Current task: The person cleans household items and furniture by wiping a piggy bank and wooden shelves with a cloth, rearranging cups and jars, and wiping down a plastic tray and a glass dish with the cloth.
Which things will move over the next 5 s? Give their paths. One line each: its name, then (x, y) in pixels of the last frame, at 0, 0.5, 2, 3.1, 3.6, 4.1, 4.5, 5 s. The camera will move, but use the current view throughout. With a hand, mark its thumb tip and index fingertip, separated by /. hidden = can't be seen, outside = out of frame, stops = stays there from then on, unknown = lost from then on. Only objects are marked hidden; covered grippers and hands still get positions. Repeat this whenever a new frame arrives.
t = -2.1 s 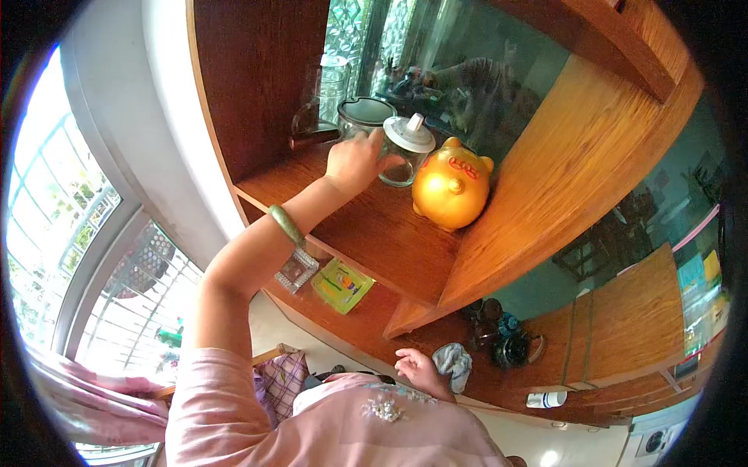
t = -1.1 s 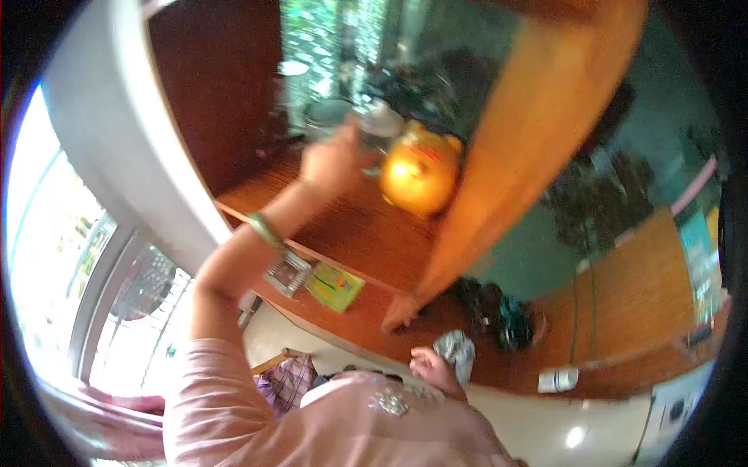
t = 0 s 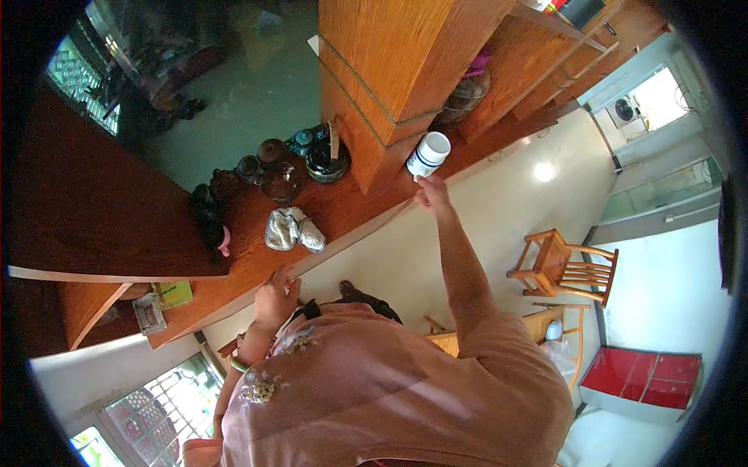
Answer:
white mug with blue pattern: (428, 155) (433, 164) (45, 313) (53, 333) (44, 315) (40, 297) stops
glass teapot with dark side handle: hidden hidden (42, 295) (44, 299) (51, 280) stops
left hand: (295, 283)/(288, 267) (295, 298)/(286, 284) (51, 310)/(43, 308) (45, 316)/(43, 308) (62, 338)/(53, 334) (53, 315)/(47, 309) (54, 322)/(48, 317) (201, 320)/(195, 309)
right hand: (418, 178)/(424, 178) (423, 178)/(423, 187) (55, 320)/(67, 319) (61, 344)/(72, 343) (51, 338)/(60, 337) (66, 334)/(59, 319) (108, 374)/(100, 367) (284, 226)/(286, 227)

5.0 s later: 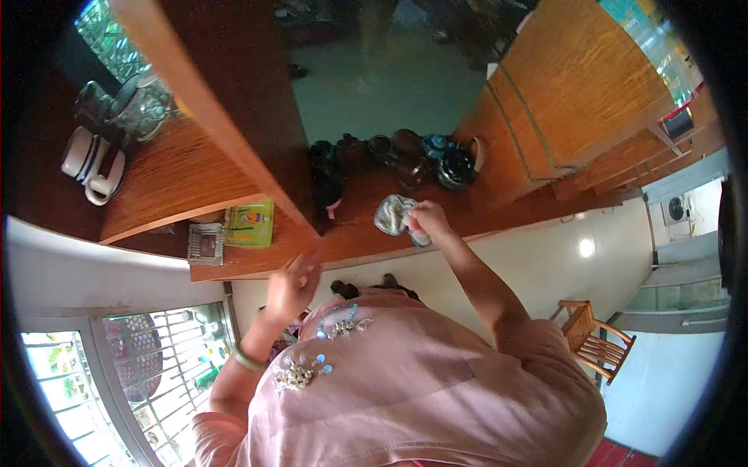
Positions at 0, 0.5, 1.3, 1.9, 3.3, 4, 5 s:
brown tinted glass cup: (410, 169) (415, 173) (326, 284) (134, 161) (128, 161) (406, 270) (638, 254)
grey-white cleaning cloth: (397, 217) (397, 217) (397, 217) (397, 217) (396, 217) (477, 231) (536, 354)
left hand: (312, 271)/(311, 257) (378, 200)/(374, 186) (301, 321)/(307, 312) (108, 193)/(122, 192) (99, 190)/(120, 185) (365, 306)/(364, 289) (632, 244)/(627, 248)
right hand: (407, 212)/(407, 213) (420, 179)/(423, 183) (369, 250)/(352, 246) (336, 271)/(326, 264) (406, 227)/(410, 206) (492, 238)/(491, 238) (542, 350)/(539, 353)

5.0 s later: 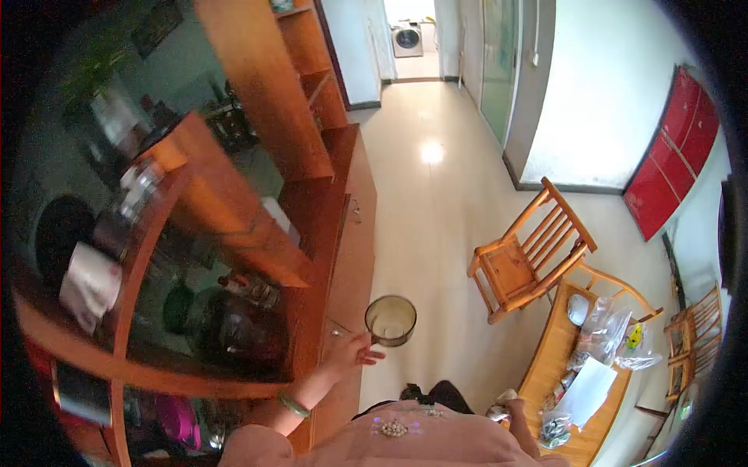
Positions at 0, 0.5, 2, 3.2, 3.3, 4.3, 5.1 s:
brown tinted glass cup: (390, 321) (383, 186) (308, 149) (305, 147) (305, 147) hidden hidden
grey-white cleaning cloth: (503, 405) (516, 309) (429, 111) (337, 131) (333, 139) (343, 158) (321, 203)
left hand: (367, 335)/(374, 343) (375, 201)/(378, 208) (312, 153)/(314, 157) (442, 180)/(444, 184) (467, 182)/(468, 184) (459, 188)/(460, 189) (485, 241)/(486, 243)
right hand: (498, 407)/(502, 406) (518, 298)/(518, 299) (428, 105)/(429, 108) (336, 139)/(332, 138) (331, 152)/(330, 154) (341, 169)/(336, 171) (317, 206)/(313, 209)

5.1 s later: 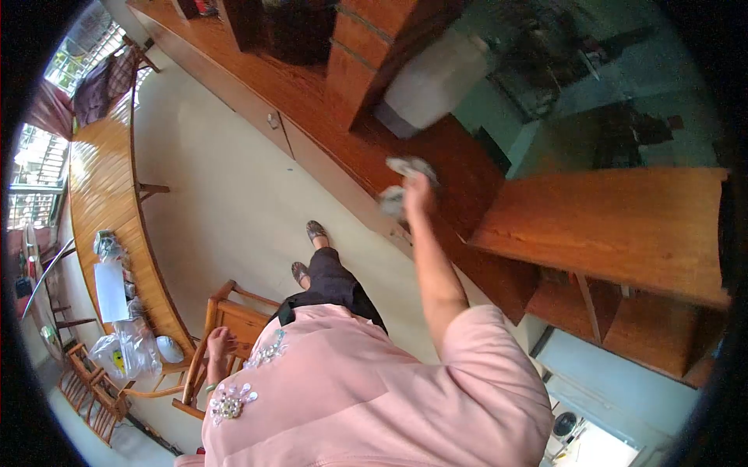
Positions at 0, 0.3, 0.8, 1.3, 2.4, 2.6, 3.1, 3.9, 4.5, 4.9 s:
grey-white cleaning cloth: (407, 183) (478, 202) (393, 176) (482, 186) (472, 169) (449, 149) (361, 161) (499, 294) (504, 297) (505, 296)
left hand: (226, 327)/(228, 327) (225, 302)/(227, 302) (206, 264)/(208, 266) (167, 228)/(168, 232) (210, 254)/(212, 254) (202, 234)/(204, 235) (186, 238)/(186, 240) (379, 226)/(392, 205) (424, 239)/(448, 218) (419, 230)/(442, 219)
right hand: (410, 177)/(415, 172) (484, 181)/(490, 184) (379, 174)/(386, 163) (484, 182)/(485, 183) (470, 156)/(475, 153) (437, 141)/(441, 137) (342, 157)/(347, 155) (484, 294)/(491, 294) (489, 297)/(501, 300) (493, 295)/(503, 298)

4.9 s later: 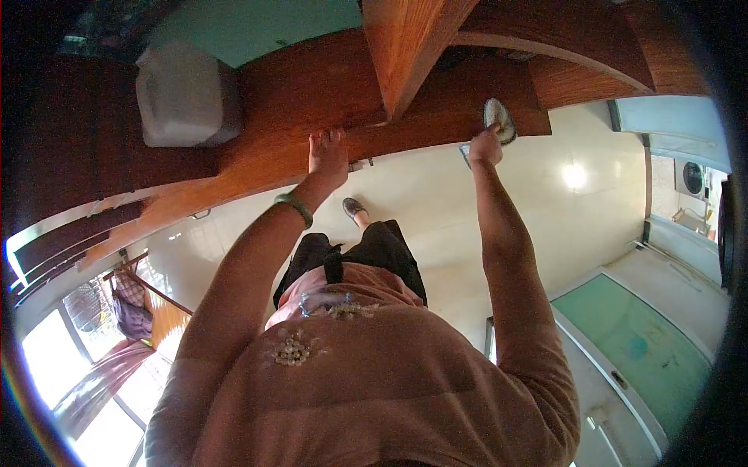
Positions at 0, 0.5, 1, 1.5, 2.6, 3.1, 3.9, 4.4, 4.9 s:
grey-white cleaning cloth: (497, 123) (498, 128) (497, 123) (501, 118) (261, 178) (225, 190) (177, 208) (125, 241) (102, 249)
left hand: (337, 166)/(343, 135) (355, 181)/(361, 138) (354, 157)/(362, 126) (344, 167)/(349, 133) (232, 303)/(216, 293) (176, 225)/(162, 205) (156, 240)/(151, 224) (153, 324)/(154, 323) (141, 320)/(145, 319)
right hand: (482, 134)/(497, 126) (483, 139)/(501, 128) (480, 135)/(497, 126) (500, 123)/(508, 119) (249, 188)/(251, 178) (216, 193)/(216, 180) (175, 212)/(172, 199) (126, 246)/(124, 241) (99, 251)/(99, 247)

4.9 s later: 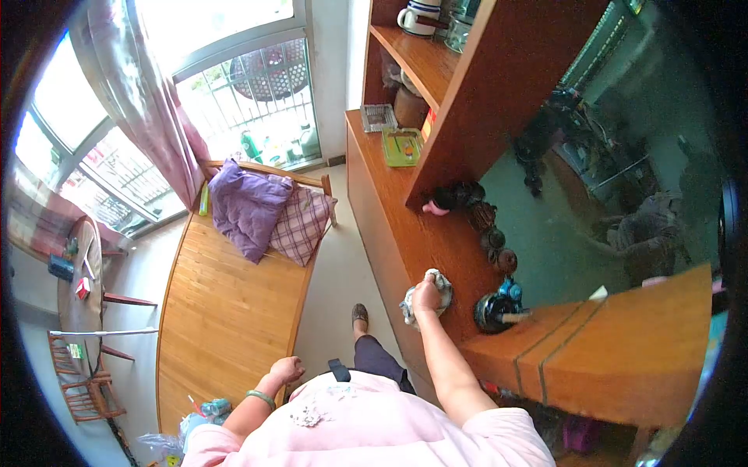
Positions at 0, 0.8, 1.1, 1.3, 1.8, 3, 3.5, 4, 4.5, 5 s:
grey-white cleaning cloth: (428, 297) (403, 227) (413, 242) (415, 252) (416, 252) (331, 192) (270, 178) (248, 180) (242, 164) (237, 145)
green plastic tray: (402, 147) (402, 147) (402, 147) (402, 144) (387, 153) (290, 233) (279, 202) (242, 182) (244, 168) (232, 156)
left hand: (304, 371)/(298, 361) (358, 190)/(360, 186) (383, 149)/(375, 157) (389, 145)/(381, 151) (371, 153)/(362, 153) (279, 242)/(277, 247) (267, 210)/(263, 211) (237, 193)/(234, 198) (230, 169)/(231, 180) (219, 161)/(222, 171)
right hand: (423, 282)/(427, 279) (393, 214)/(397, 211) (407, 236)/(415, 232) (415, 245)/(425, 241) (416, 244)/(426, 241) (341, 180)/(339, 177) (270, 197)/(261, 186) (242, 181)/(243, 174) (250, 187)/(242, 187) (229, 166)/(217, 156)

